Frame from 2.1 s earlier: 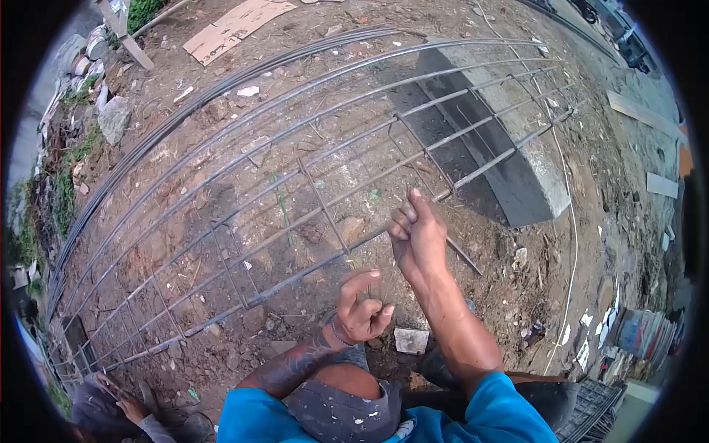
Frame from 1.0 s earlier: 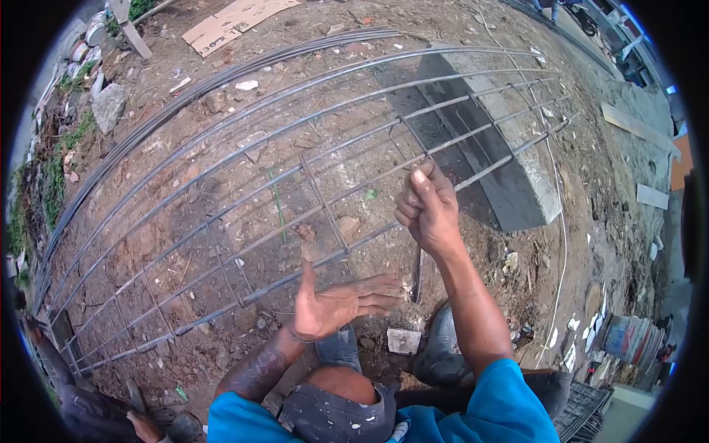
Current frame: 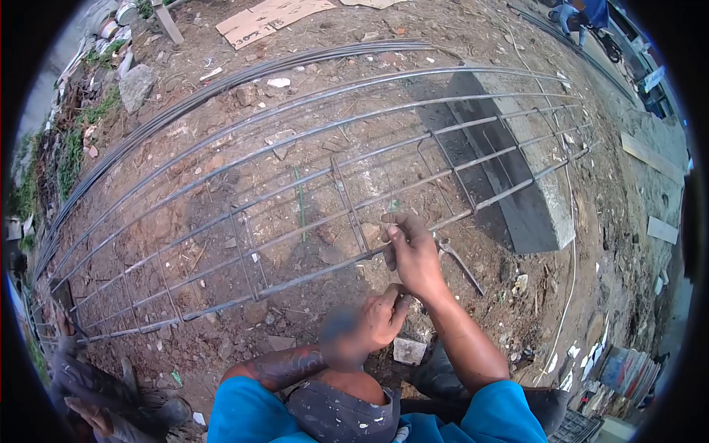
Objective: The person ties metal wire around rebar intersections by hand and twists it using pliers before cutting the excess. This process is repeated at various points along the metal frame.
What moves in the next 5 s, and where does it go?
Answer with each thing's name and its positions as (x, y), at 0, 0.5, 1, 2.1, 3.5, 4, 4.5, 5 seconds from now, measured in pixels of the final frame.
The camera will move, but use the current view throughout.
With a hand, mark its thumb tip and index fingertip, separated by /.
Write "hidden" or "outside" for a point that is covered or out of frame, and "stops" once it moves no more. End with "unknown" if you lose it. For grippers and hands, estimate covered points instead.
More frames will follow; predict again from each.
thin metal tie wire: (393, 233) (398, 234) (399, 238) (350, 205) (346, 217) (346, 211) (355, 208) (329, 189)
left hand: (405, 294)/(402, 293) (345, 168)/(332, 163) (346, 163)/(339, 147) (354, 186)/(347, 183) (346, 217)/(346, 231) (341, 204)/(339, 201) (350, 218)/(351, 210) (345, 202)/(337, 206)
right hand: (392, 227)/(384, 225) (402, 237)/(401, 234) (405, 243)/(406, 244) (354, 217)/(355, 221) (351, 216)/(359, 223) (353, 216)/(360, 222) (367, 218)/(376, 219) (342, 189)/(329, 181)

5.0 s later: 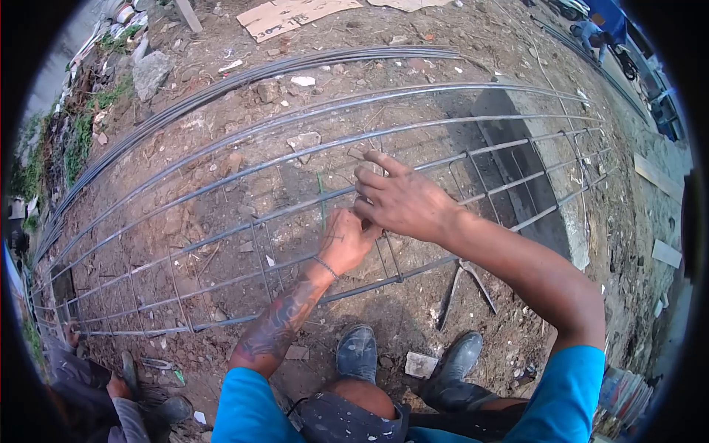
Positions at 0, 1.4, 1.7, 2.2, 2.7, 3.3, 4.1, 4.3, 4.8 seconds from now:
long-handled steel pliers: (463, 279) (463, 279) (463, 279) (474, 290) (428, 234) (409, 225) (417, 227) (397, 226) (425, 229)
thin metal tie wire: (367, 210) (387, 241) (387, 241) (387, 241) (387, 241) (389, 237) (387, 236) (378, 231) (370, 228)
left hand: (380, 223)/(371, 225) (363, 242)/(365, 228) (350, 310)/(348, 302) (461, 349)/(460, 334) (341, 230)/(340, 222) (370, 239)/(375, 226) (369, 237)/(372, 223) (368, 234)/(370, 218) (441, 234)/(432, 219)
right hand: (381, 212)/(368, 201) (479, 268)/(494, 253) (477, 293)/(484, 285) (462, 315)/(465, 311) (445, 239)/(441, 235) (426, 218)/(435, 228) (425, 216)/(440, 220) (415, 234)/(434, 230) (429, 256)/(431, 207)

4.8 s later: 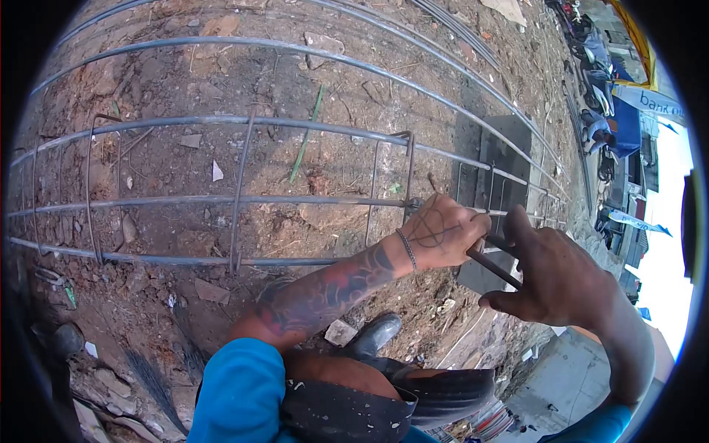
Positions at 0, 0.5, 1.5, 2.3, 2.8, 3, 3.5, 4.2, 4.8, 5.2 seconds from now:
long-handled steel pliers: (476, 241) (467, 228) (480, 248) (483, 257) (474, 243) (507, 256) (428, 302) (413, 275) stops
thin metal tie wire: (411, 205) (407, 205) (409, 213) (413, 220) (411, 217) (472, 218) (433, 301) (493, 318) (469, 182) (434, 161)
left hand: (472, 245)/(474, 229) (479, 239)/(476, 228) (488, 247)/(488, 236) (505, 251)/(498, 240) (502, 253)/(508, 237) (451, 388)/(476, 386) (428, 307)/(425, 311) (487, 303)/(477, 303) (409, 160)/(409, 137) (424, 123)/(406, 123)
right hand: (492, 282)/(510, 235) (491, 260)/(499, 254) (489, 296)/(500, 284) (496, 308)/(505, 283) (506, 294)/(511, 280) (515, 297)/(521, 297) (435, 327)/(431, 318) (497, 293)/(485, 285) (471, 195)/(461, 185) (433, 190)/(425, 193)

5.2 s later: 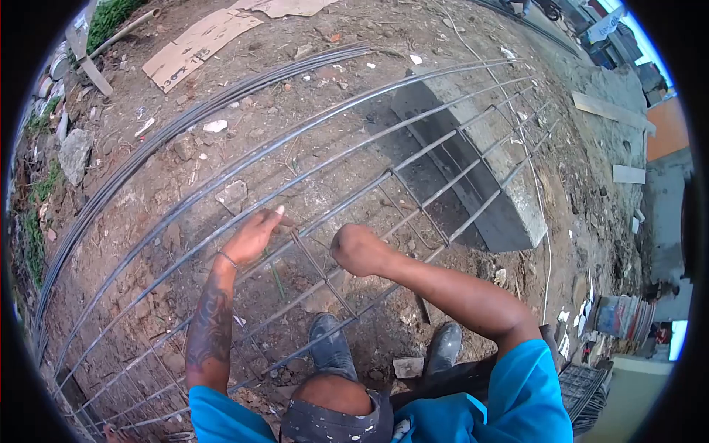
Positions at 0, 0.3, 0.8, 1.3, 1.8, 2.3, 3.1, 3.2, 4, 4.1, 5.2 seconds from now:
thin metal tie wire: (315, 237) (305, 234) (296, 234) (294, 234) (291, 236) (292, 240) (294, 239) (294, 238) (296, 239) (298, 238) (283, 231)
left hand: (288, 219)/(290, 221) (304, 224)/(304, 231) (291, 222)/(286, 223) (286, 208)/(284, 214) (289, 254)/(289, 248) (291, 264)/(289, 252) (290, 238)/(291, 241) (290, 239)/(288, 239) (292, 249)/(288, 238) (296, 251)/(289, 239) (282, 227)/(283, 233)
right hand: (339, 250)/(342, 252) (316, 247)/(314, 249) (310, 243)/(308, 242) (301, 249)/(305, 248) (303, 248)/(304, 247) (297, 244)/(307, 249) (297, 243)/(307, 252) (297, 242)/(308, 248) (305, 246)/(317, 248) (320, 234)/(326, 236) (291, 242)/(286, 231)

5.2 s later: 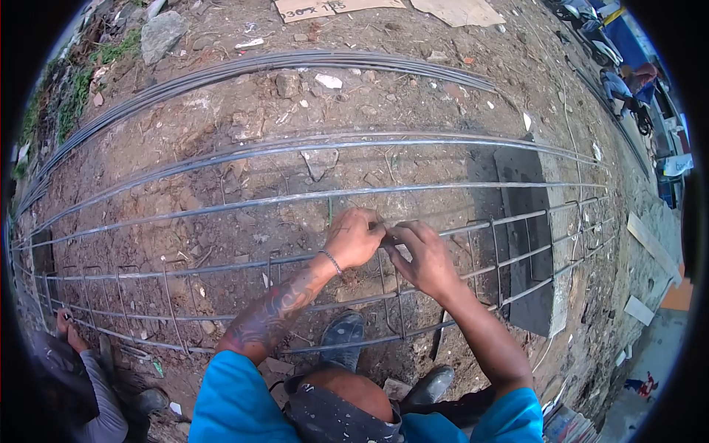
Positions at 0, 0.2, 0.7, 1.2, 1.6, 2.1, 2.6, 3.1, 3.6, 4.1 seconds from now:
long-handled steel pliers: (441, 327) (441, 327) (441, 327) (441, 327) (441, 327) (455, 315) (474, 358) (345, 213) (337, 186) (349, 183)
left hand: (387, 227)/(379, 231) (382, 227)/(375, 230) (378, 236)/(367, 237) (383, 265)/(382, 236) (365, 256)/(385, 230) (358, 257)/(386, 230) (361, 250)/(390, 227) (359, 252)/(386, 233) (362, 253)/(384, 232) (383, 250)/(384, 234)
right hand: (393, 247)/(395, 235) (392, 248)/(395, 237) (395, 244)/(398, 237) (422, 240)/(422, 229) (444, 348)/(467, 329) (442, 337)/(455, 328) (493, 382)/(495, 388) (453, 253)/(462, 270) (402, 245)/(413, 228) (401, 238)/(409, 223)

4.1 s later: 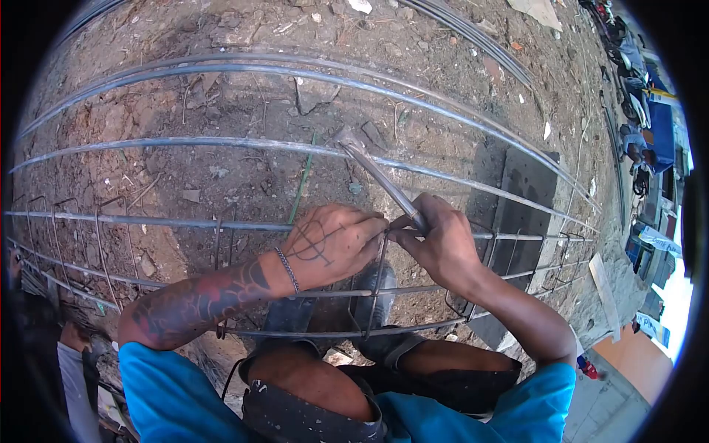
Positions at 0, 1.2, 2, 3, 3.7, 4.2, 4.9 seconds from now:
long-handled steel pliers: (388, 186) (340, 172) (403, 229) (369, 230) (347, 226) (368, 210) (364, 225)
thin metal tie wire: (387, 229) (381, 226) (385, 229) (385, 218) (370, 222) (361, 219) hidden
left hand: (375, 246)/(381, 224) (366, 239)/(369, 230) (346, 237)/(374, 214) (357, 228)/(367, 220) (355, 233)/(368, 221) (353, 237)/(364, 221) (381, 265)/(400, 223)
right hand: (401, 235)/(416, 219) (395, 238)/(405, 221) (481, 295)/(468, 290) (454, 264)/(456, 290) (421, 237)/(434, 275) (461, 240)/(469, 247) (465, 242)/(462, 234)

